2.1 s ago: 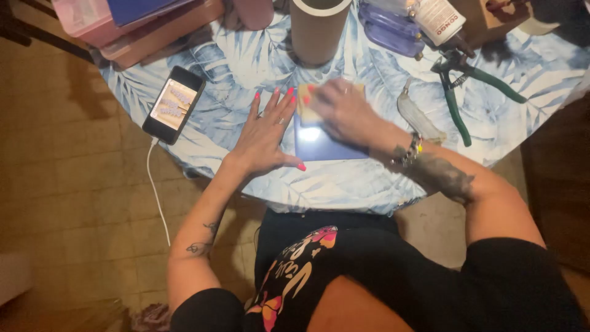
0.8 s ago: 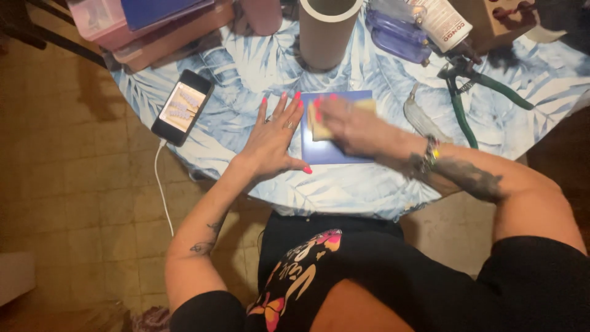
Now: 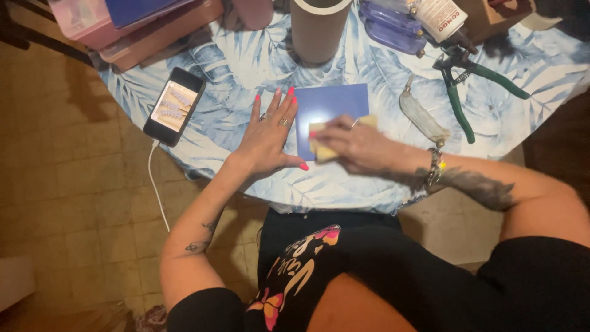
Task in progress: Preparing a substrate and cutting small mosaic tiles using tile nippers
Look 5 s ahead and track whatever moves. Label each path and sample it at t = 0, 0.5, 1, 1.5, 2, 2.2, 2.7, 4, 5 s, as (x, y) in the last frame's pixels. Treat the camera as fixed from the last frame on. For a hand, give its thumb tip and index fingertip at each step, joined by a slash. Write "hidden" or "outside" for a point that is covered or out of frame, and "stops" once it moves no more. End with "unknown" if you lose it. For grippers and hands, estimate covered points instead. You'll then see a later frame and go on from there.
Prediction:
yellow cloth: (341, 139) (373, 121) (372, 117) (358, 169) (535, 90) (551, 44) (547, 87) stops
clear-handled glass cutter: (421, 115) (421, 115) (421, 115) (421, 115) (421, 115) (421, 115) (419, 104) (394, 141) (393, 140)
left hand: (307, 169)/(296, 102) (309, 169)/(298, 103) (311, 170)/(297, 102) (339, 137)/(333, 96) (373, 188)/(386, 147) (375, 211)/(398, 182) (328, 164)/(296, 121) (323, 167)/(300, 127) (325, 170)/(299, 128)
right hand: (332, 154)/(321, 145) (362, 139)/(356, 128) (358, 133)/(351, 118) (344, 188)/(335, 172) (543, 97)/(538, 79) (539, 62)/(568, 37) (417, 116)/(428, 99) (394, 148)/(398, 135) (393, 147)/(395, 134)

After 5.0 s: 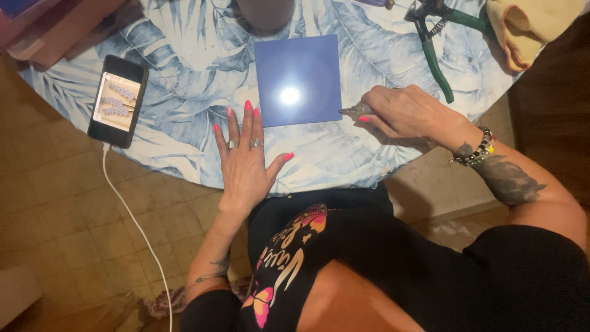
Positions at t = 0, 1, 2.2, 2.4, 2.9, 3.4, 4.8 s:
clear-handled glass cutter: (364, 111) (359, 110) (353, 110) (353, 111) (346, 111) (341, 111) (323, 113)
right hand: (364, 119)/(365, 103) (363, 121)/(375, 109) (356, 121)/(369, 111) (356, 120)/(368, 111) (349, 120)/(361, 111) (343, 124)/(354, 111) (322, 123)/(334, 116)

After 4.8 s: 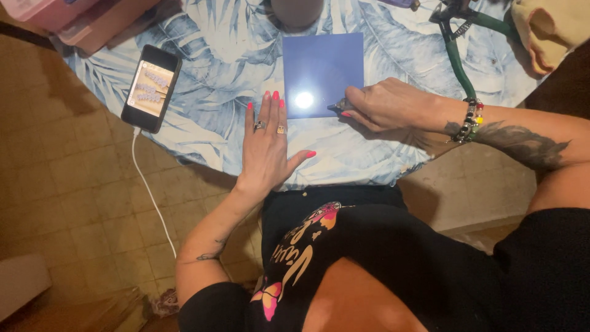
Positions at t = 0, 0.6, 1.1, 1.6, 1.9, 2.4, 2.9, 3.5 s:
clear-handled glass cutter: (347, 105) (338, 105) (330, 105) (323, 106) (317, 107) (308, 106) (302, 107) (359, 98)
left hand: (318, 153)/(283, 102) (316, 154)/(283, 102) (317, 153)/(282, 102) (317, 153)/(282, 102) (316, 154)/(282, 102) (316, 154)/(282, 103) (315, 153)/(283, 102) (303, 132)/(271, 91)
right hand: (347, 113)/(358, 108) (338, 113)/(350, 106) (333, 116)/(341, 106) (325, 114)/(334, 105) (318, 117)/(325, 105) (309, 118)/(316, 106) (303, 118)/(310, 105) (369, 106)/(383, 91)

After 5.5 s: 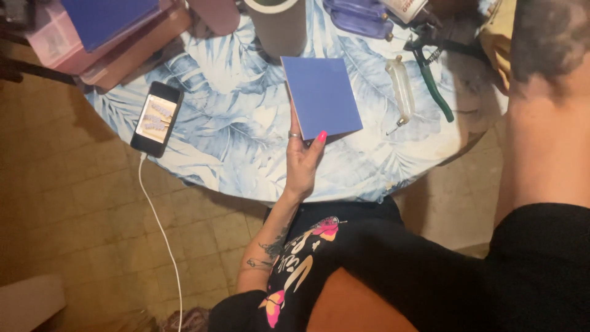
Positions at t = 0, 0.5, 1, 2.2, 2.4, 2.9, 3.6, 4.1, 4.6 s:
square blue glass tile: (322, 97) (320, 93) (317, 94) (273, 109) (273, 108) (239, 76) (252, 78) (268, 77) (271, 77)
black-handled running pliers: hidden hidden hidden (390, 64) (387, 67) (367, 114) (355, 118) (347, 121) (347, 123)
left hand: (325, 131)/(292, 98) (317, 128)/(287, 97) (313, 122)/(286, 93) (243, 151)/(252, 133) (243, 151)/(252, 134) (208, 127)/(218, 106) (216, 126)/(227, 107) (231, 125)/(241, 110) (233, 126)/(244, 112)

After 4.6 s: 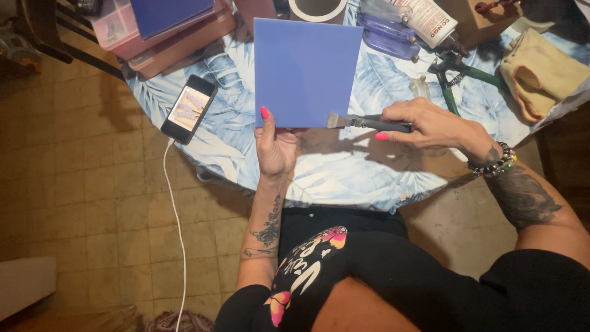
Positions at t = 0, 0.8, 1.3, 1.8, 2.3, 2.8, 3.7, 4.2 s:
square blue glass tile: (305, 74) (305, 83) (297, 87) (294, 85) (293, 85) (304, 91) (254, 81) (261, 83)
black-handled running pliers: (373, 123) (371, 128) (365, 125) (361, 123) (361, 124) (369, 132) (389, 130) (391, 132)
narrow blue glass strip: hidden hidden hidden hidden hidden (310, 133) (325, 128) (326, 132)
left hand: (265, 114)/(277, 102) (261, 85)/(268, 105) (265, 81)/(263, 100) (261, 80)/(260, 94) (262, 80)/(261, 96) (268, 88)/(271, 100) (229, 98)/(239, 105) (251, 99)/(248, 118)
right hand: (381, 136)/(388, 130) (380, 142)/(387, 136) (385, 132)/(388, 128) (383, 131)/(382, 124) (383, 131)/(380, 127) (389, 137)/(375, 129) (419, 141)/(402, 129) (403, 140)/(411, 136)

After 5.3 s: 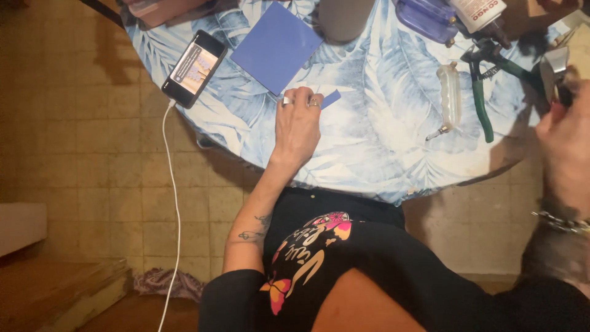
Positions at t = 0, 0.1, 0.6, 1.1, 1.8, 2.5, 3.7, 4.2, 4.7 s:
clear-handled glass cutter: (449, 98) (449, 98) (449, 98) (437, 90) (310, 86) (274, 54) (269, 58) stops
black-handled running pliers: (556, 90) (543, 87) (526, 105) stops
narrow blue glass strip: (318, 104) (318, 104) (316, 105) (315, 106) (316, 110) (316, 110) (326, 106) (320, 110) (340, 95)
green-handled tile nippers: (493, 71) (493, 71) (493, 71) (493, 71) (493, 71) (493, 71) (531, 69) (497, 59) (452, 54)
left hand: (304, 112)/(317, 100) (306, 114)/(317, 101) (313, 112)/(317, 99) (316, 116)/(317, 98) (320, 96)/(304, 91) (288, 71)/(275, 43) (326, 125)/(319, 101) (313, 119)/(311, 105) (342, 99)/(340, 91)
right hand: (559, 113)/(561, 92) (541, 113)/(555, 89) (429, 126)/(453, 98) (443, 106)/(459, 90) (359, 119)/(373, 75) (426, 116)/(426, 101) (565, 64)/(582, 72) (512, 80)/(527, 82) (442, 85)/(483, 62)

